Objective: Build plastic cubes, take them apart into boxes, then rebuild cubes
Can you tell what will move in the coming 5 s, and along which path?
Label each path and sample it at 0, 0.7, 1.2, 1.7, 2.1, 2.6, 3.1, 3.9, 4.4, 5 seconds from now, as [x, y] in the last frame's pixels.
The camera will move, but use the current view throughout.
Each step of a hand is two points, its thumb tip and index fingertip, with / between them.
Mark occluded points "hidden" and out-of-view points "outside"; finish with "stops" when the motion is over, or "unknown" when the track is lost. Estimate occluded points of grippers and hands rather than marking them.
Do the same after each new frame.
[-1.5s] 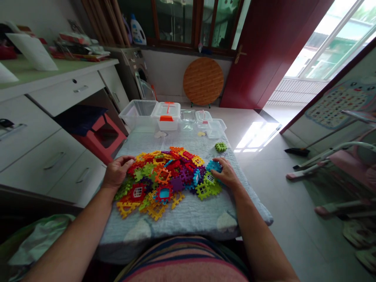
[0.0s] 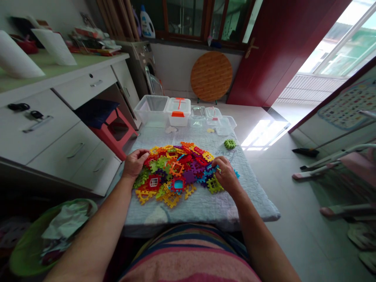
purple square tile: [189, 177] [189, 177] [197, 177] [201, 178] [201, 178] [200, 179] [199, 168] [195, 167] [215, 144] [214, 146]
purple square tile: hidden hidden hidden hidden [197, 166] [197, 166] [196, 167] [195, 169] [215, 145] [214, 148]
right hand: [218, 171]/[210, 168] [201, 180]/[196, 172] [199, 184]/[197, 172] [200, 165]/[197, 163] [207, 155]/[205, 152] [203, 186]/[197, 170] [204, 175]/[197, 161] [201, 172]/[189, 162] [216, 150]/[214, 142] [217, 152]/[212, 144]

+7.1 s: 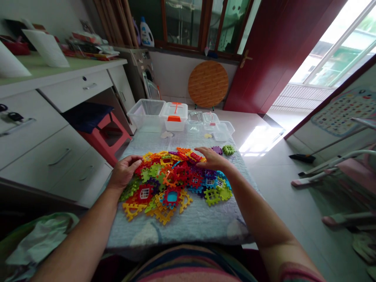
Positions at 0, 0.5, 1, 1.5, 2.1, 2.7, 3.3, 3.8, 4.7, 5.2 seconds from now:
light blue frame tile: hidden hidden hidden hidden hidden hidden hidden hidden [219, 170] [228, 164]
yellow tile with red panel: hidden [200, 160] [200, 170] [207, 167] [201, 170] [203, 169] [203, 168] [204, 163] stops
right hand: [198, 165]/[193, 152] [199, 165]/[200, 162] [201, 177]/[200, 163] [202, 175]/[203, 165] [202, 170]/[202, 160] [202, 172]/[198, 163] [207, 164]/[204, 161] [208, 162]/[206, 158] [220, 176]/[218, 166] [225, 168]/[228, 158]

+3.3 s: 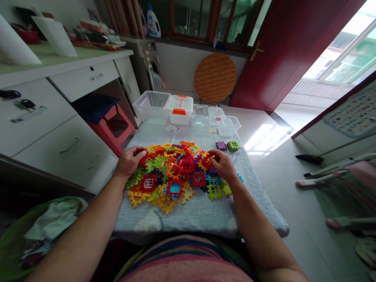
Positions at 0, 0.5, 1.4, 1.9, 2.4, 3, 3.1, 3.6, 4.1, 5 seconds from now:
light blue tile with arched panel: hidden hidden hidden [225, 165] [226, 165] [209, 144] stops
light blue frame tile: hidden hidden [223, 165] [232, 160] [226, 163] [209, 143] stops
left hand: [146, 152]/[147, 150] [147, 153]/[146, 150] [147, 152]/[147, 151] [147, 153]/[147, 151] [147, 153]/[147, 151] [146, 152]/[147, 151] [146, 152]/[147, 151] [146, 152]/[146, 151] [145, 147]/[145, 146] [195, 150]/[196, 146]
right hand: [211, 158]/[208, 155] [212, 156]/[210, 152] [223, 171]/[222, 161] [229, 164]/[233, 154] [223, 167]/[226, 161] [211, 149]/[206, 140] [212, 151]/[206, 140] [211, 151]/[205, 142] [229, 145]/[227, 141] [211, 151]/[204, 140]

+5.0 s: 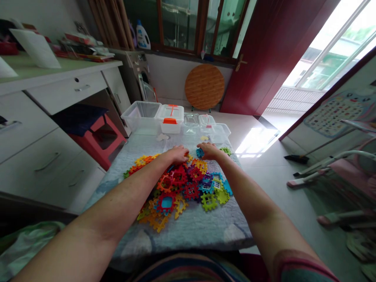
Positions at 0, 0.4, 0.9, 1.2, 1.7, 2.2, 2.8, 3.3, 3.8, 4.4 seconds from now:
light blue solid tile: [228, 187] [228, 187] [228, 187] [232, 186] [231, 171] [227, 176] stops
light blue tile with white window: [206, 186] [206, 186] [206, 186] [206, 186] [206, 186] [206, 186] [210, 190] [230, 171] [226, 173] [227, 174]
left hand: [187, 160]/[188, 155] [185, 162]/[188, 161] [188, 165]/[188, 164] [181, 158]/[181, 153] [129, 162]/[129, 163] [136, 170]/[136, 167] stops
right hand: [204, 159]/[196, 148] [202, 159]/[195, 146] [228, 172]/[225, 163] [233, 192]/[228, 180] [232, 171]/[228, 169] [210, 197]/[206, 183] [205, 189]/[206, 187] [236, 168]/[238, 168] [225, 176]/[229, 170] [225, 178]/[228, 168]

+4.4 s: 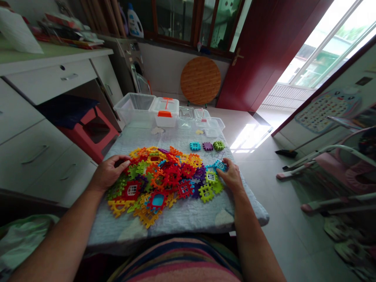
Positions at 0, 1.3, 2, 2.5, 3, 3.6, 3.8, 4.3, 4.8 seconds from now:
light blue solid tile: [220, 167] [195, 145] hidden hidden hidden hidden hidden hidden hidden
light blue tile with white window: [220, 165] [196, 145] stops
red lattice tile: [184, 189] [184, 189] [184, 189] [184, 189] [184, 189] [184, 189] [184, 189] [193, 182] [204, 173]
right hand: [218, 169]/[222, 160] [198, 151]/[193, 138] [198, 150]/[195, 134] [202, 161]/[196, 155] [212, 167]/[210, 164] [218, 162]/[216, 159] [211, 163]/[210, 159] [191, 186]/[186, 187] [204, 177]/[204, 168]

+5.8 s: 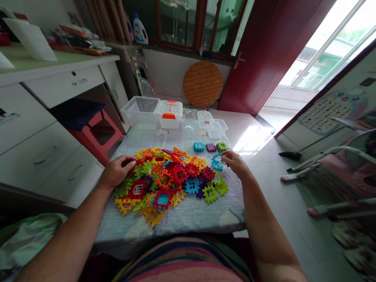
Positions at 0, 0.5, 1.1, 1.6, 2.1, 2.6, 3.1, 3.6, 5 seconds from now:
light blue open frame tile: [217, 166] [217, 166] [218, 164] [217, 165] [198, 145] stops
light blue tile with white window: [217, 158] [217, 164] [218, 163] [217, 163] [199, 144] stops
right hand: [221, 157]/[221, 156] [216, 164]/[219, 158] [217, 168]/[216, 158] [217, 170]/[216, 161] [199, 150]/[198, 141] [199, 153]/[195, 142] [208, 148]/[206, 136] [199, 152]/[197, 141] [209, 153]/[206, 147]

